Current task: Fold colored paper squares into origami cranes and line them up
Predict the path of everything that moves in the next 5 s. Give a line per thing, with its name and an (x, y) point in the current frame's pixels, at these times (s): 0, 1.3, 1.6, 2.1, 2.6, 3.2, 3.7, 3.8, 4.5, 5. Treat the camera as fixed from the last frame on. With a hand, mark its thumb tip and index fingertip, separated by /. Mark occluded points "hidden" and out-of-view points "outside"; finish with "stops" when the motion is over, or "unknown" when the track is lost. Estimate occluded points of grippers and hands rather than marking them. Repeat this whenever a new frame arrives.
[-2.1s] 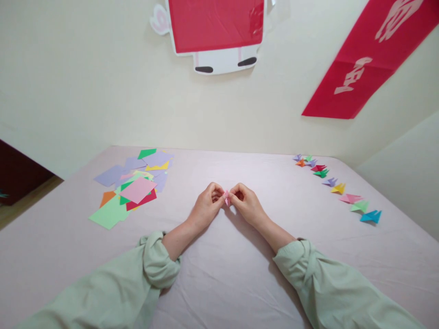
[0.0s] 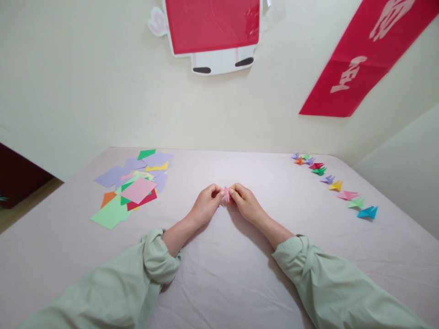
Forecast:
left hand: (225, 192)/(225, 197) (222, 191)/(223, 190) (221, 192)/(223, 192) (220, 197)/(222, 199) (217, 197)/(221, 196) (222, 197)/(224, 198) stops

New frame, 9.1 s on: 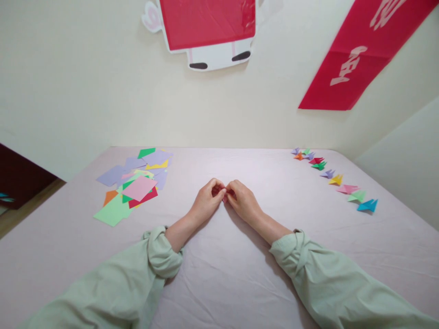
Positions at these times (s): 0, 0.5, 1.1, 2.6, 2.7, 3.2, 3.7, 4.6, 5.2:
left hand: (225, 191)/(225, 191) (224, 192)/(224, 192) (224, 191)/(224, 190) (223, 192)/(222, 195) stops

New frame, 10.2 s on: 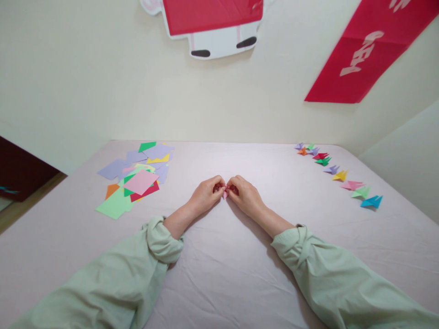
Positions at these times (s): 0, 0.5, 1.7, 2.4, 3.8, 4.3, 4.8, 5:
right hand: (229, 190)/(229, 192) (231, 188)/(230, 190) (236, 184)/(234, 186) (232, 188)/(230, 190) (234, 184)/(233, 186) (233, 186)/(230, 186) (234, 185)/(232, 187) (237, 183)/(235, 184)

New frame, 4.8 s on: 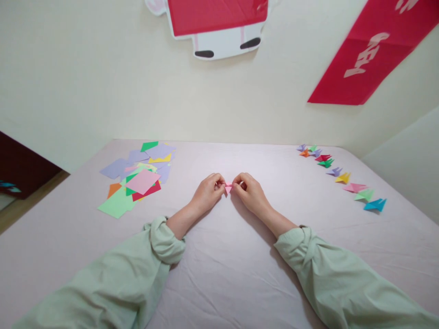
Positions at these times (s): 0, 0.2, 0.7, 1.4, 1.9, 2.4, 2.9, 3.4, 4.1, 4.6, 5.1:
small pink origami crane: (228, 187) (227, 187) (227, 184) (231, 187) (230, 187) (231, 186) (230, 188) (231, 189) (228, 189) (276, 168) (310, 166)
right hand: (236, 186)/(234, 187) (239, 184)/(237, 184) (232, 186)/(228, 185) (239, 185)/(235, 183) (237, 185)/(236, 186) (238, 185)/(236, 185) (234, 187)/(233, 190) (237, 186)/(234, 185) (234, 188)/(233, 189) (282, 167)/(280, 169) (316, 170)/(314, 169)

